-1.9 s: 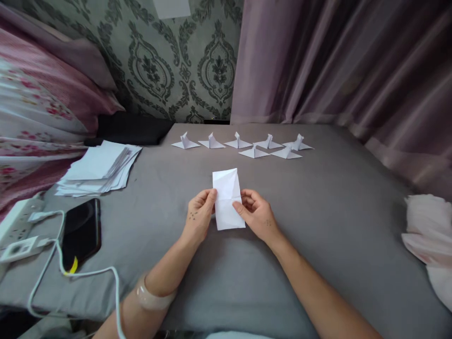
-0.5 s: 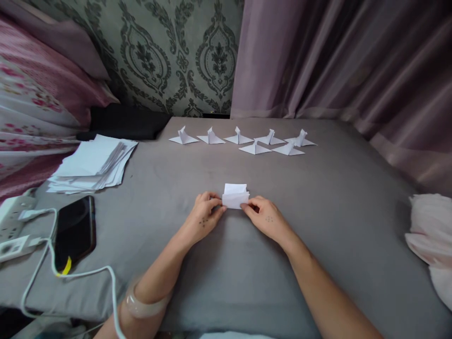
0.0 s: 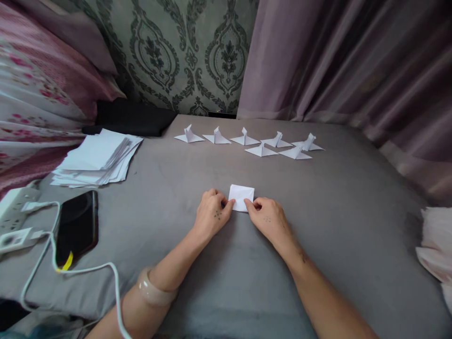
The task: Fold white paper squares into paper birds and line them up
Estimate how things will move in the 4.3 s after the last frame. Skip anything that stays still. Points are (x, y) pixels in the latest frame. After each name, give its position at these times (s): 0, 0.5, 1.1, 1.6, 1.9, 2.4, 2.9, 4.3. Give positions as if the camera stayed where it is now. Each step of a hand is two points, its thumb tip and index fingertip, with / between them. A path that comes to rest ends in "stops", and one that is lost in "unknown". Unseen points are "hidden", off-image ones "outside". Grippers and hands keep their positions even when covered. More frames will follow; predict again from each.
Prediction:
left hand: (232, 200)/(228, 208) (232, 198)/(227, 208) (232, 198)/(227, 207) (232, 198)/(227, 207) (232, 199)/(231, 200) (230, 207)/(237, 195) (229, 201)/(233, 188) (225, 206)/(231, 190)
right hand: (247, 200)/(250, 212) (246, 200)/(252, 214) (246, 200)/(250, 211) (246, 200)/(251, 212) (246, 201)/(254, 207) (247, 204)/(238, 193) (246, 202)/(243, 197) (255, 213)/(249, 200)

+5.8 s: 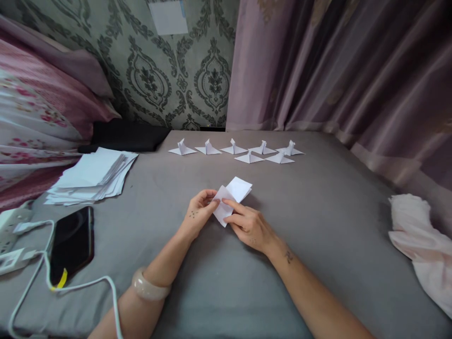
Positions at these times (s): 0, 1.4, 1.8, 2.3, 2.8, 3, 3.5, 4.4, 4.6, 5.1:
white folded paper: (231, 199) (221, 192) stops
left hand: (222, 200)/(220, 196) (224, 212)/(229, 210) (225, 205)/(225, 208) (227, 200)/(224, 202) stops
right hand: (235, 219)/(223, 224) (249, 211)/(238, 209) (245, 210)/(243, 211) (244, 207)/(244, 210) (244, 207)/(244, 212) (244, 207)/(244, 211) (245, 206)/(243, 209) (244, 206)/(246, 209) (246, 207)/(250, 208) (253, 206)/(253, 203)

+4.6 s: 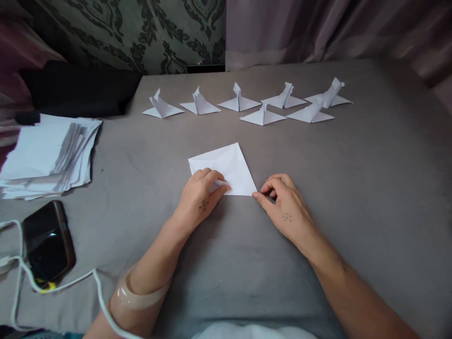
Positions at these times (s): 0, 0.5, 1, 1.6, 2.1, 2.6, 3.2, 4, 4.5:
white folded paper: (224, 170) (224, 170) (221, 171) (220, 172) (222, 173) (224, 177) (226, 175) (233, 175) (233, 176)
left hand: (228, 186)/(225, 184) (227, 187)/(224, 183) (228, 187)/(225, 181) (219, 188)/(225, 178) (220, 192)/(224, 173) (213, 198)/(223, 176) (215, 186)/(227, 171) (229, 196)/(233, 197) (228, 198)/(236, 197)
right hand: (257, 194)/(263, 195) (267, 193)/(267, 188) (249, 186)/(246, 180) (230, 189)/(241, 181) (247, 196)/(243, 184) (249, 203)/(237, 198) (250, 207)/(231, 198) (246, 197)/(245, 205) (252, 194)/(255, 203)

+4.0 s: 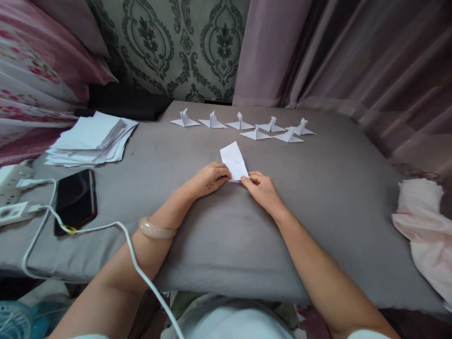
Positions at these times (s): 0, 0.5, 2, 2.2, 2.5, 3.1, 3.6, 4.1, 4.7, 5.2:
white folded paper: (234, 163) (234, 164) (233, 162) (233, 160) (231, 161) (233, 163) (234, 131) (221, 165) stops
left hand: (229, 178)/(231, 181) (229, 178)/(234, 182) (229, 182)/(232, 186) (228, 185)/(232, 187) (224, 183)/(226, 187) (226, 182)/(229, 186) (228, 169)/(237, 148) (223, 182)/(228, 188) (225, 183)/(222, 190) (230, 178)/(225, 185)
right hand: (242, 178)/(240, 186) (246, 179)/(248, 186) (247, 179)/(238, 178) (238, 182)/(234, 180) (232, 180)/(235, 179) (244, 172)/(249, 167) (245, 169)/(237, 168) (245, 180)/(242, 180) (247, 185)/(244, 185) (247, 182)/(245, 184)

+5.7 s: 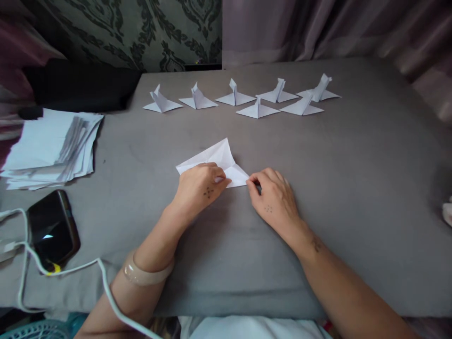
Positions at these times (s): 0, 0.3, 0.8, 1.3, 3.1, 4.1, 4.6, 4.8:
white folded paper: (215, 163) (216, 163) (216, 163) (217, 164) (217, 165) (219, 168) (224, 168) (227, 166)
right hand: (250, 181)/(250, 185) (250, 181)/(250, 185) (249, 181)/(250, 184) (254, 180)/(255, 183) (233, 183)/(237, 175) (232, 184)/(236, 179) stops

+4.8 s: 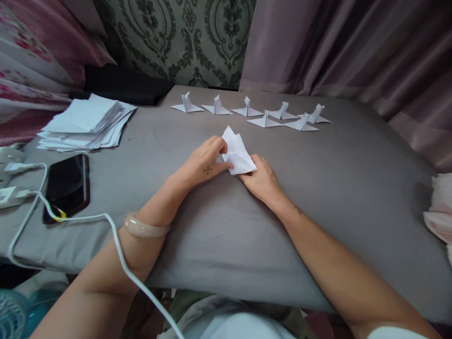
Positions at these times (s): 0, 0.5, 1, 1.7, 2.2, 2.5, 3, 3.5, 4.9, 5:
left hand: (233, 165)/(227, 155) (227, 169)/(232, 172) (223, 172)/(233, 174) (230, 174)/(232, 174) (235, 180)/(227, 181) (232, 183)/(232, 179) (232, 183)/(235, 179) (231, 184)/(238, 175) (242, 174)/(233, 173) (241, 173)/(233, 173)
right hand: (236, 170)/(244, 168) (244, 174)/(245, 163) (242, 178)/(242, 161) (243, 166)/(245, 159) (243, 167)/(245, 159) (243, 167)/(245, 160) (243, 167)/(246, 160) (255, 155)/(254, 159) (252, 169)/(247, 165) (252, 167)/(247, 165)

